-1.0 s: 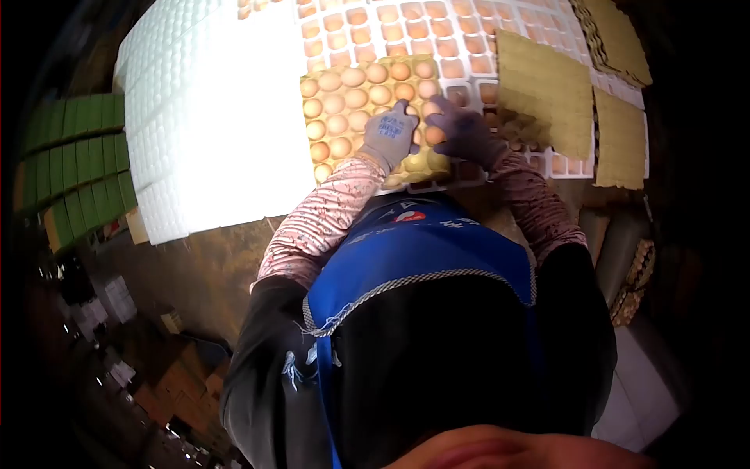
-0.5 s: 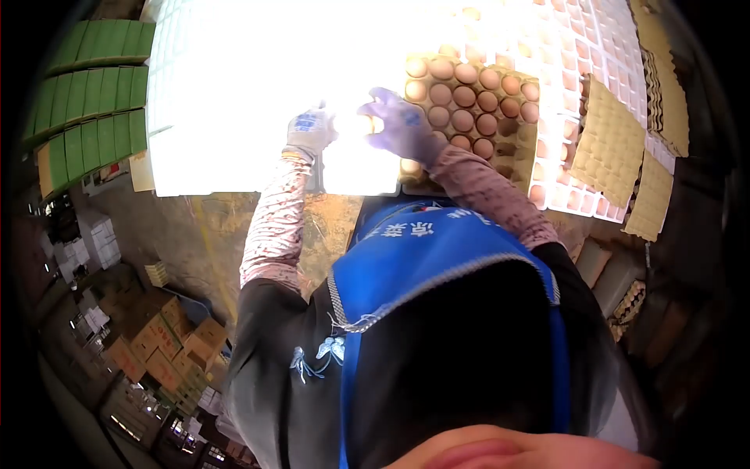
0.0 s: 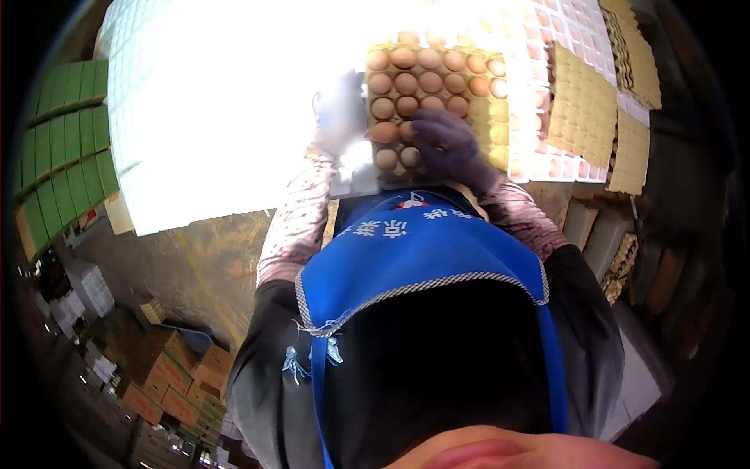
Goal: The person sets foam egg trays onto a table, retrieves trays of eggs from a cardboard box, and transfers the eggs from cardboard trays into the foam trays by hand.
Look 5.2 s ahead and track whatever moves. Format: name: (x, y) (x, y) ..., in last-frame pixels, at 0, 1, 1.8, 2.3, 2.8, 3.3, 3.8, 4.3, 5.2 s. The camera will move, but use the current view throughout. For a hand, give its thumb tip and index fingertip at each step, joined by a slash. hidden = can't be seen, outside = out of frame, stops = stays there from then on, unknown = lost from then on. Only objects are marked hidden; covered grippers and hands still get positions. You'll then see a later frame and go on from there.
handful of brown eggs: (383, 121) (372, 132) (314, 177) hidden hidden hidden hidden hidden hidden
handful of brown eggs: hidden (461, 119) (347, 169) hidden hidden hidden hidden hidden hidden
handful of brown eggs: hidden hidden (409, 120) (406, 120) (403, 120) (298, 80) hidden hidden hidden
handful of brown eggs: hidden (432, 120) (432, 120) (432, 120) (434, 121) (352, 65) hidden hidden hidden
handful of brown eggs: hidden hidden hidden hidden hidden hidden (373, 73) (387, 75) (288, 26)
handful of brown eggs: hidden hidden hidden hidden hidden hidden hidden (451, 71) (336, 5)
left hand: (362, 106)/(364, 80) (382, 140)/(375, 124) (326, 188)/(322, 160) (395, 165)/(395, 145) (422, 143)/(415, 118) (320, 83)/(308, 59) (350, 47)/(354, 24) (389, 81)/(387, 69) (289, 24)/(286, 11)
right hand: (416, 148)/(415, 134) (463, 141)/(462, 120) (350, 185)/(346, 176) (439, 170)/(433, 161) (448, 137)/(448, 119) (352, 83)/(351, 58) (384, 63)/(378, 53) (452, 85)/(448, 66) (336, 18)/(333, 1)

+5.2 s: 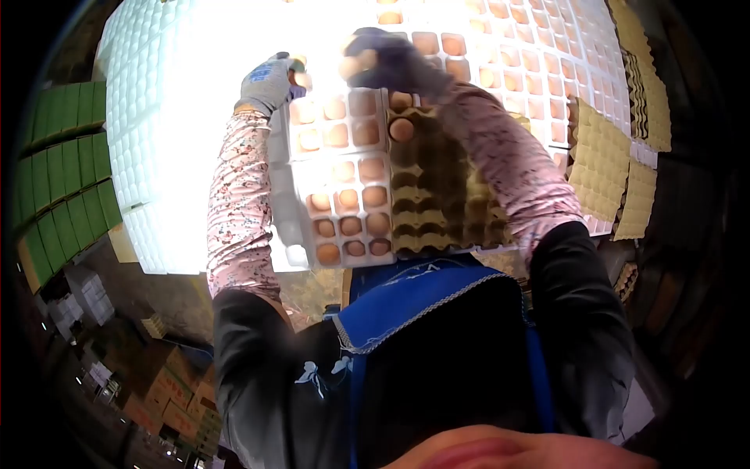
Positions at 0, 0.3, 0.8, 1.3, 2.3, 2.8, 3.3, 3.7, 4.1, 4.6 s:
yellow cardboard egg tray: (451, 182) (451, 182) (451, 182) (451, 182) (451, 182) (451, 182) (451, 182) (456, 173) (530, 160) (591, 160)
brown egg: (401, 130) (401, 130) (369, 124) hidden hidden hidden hidden hidden hidden hidden
handful of brown eggs: (522, 147) (522, 147) (522, 147) (517, 141) outside hidden hidden hidden hidden hidden
left hand: (301, 76)/(297, 58) (349, 40)/(349, 16) (411, 143)/(414, 117) (506, 166)/(510, 146) (347, 24)/outside (313, 209)/(298, 190) (335, 259)/(325, 248) (343, 257)/(334, 245) (332, 261)/(328, 251) (436, 270)/(432, 261)
right hand: (357, 79)/(354, 58) (361, 87)/(355, 73) (472, 146)/(469, 124) (523, 162)/(523, 144) outside (315, 25)/(312, 5) (536, 188)/(537, 173) (519, 217)/(517, 207) (584, 222)/(585, 209) (617, 203)/(617, 195)

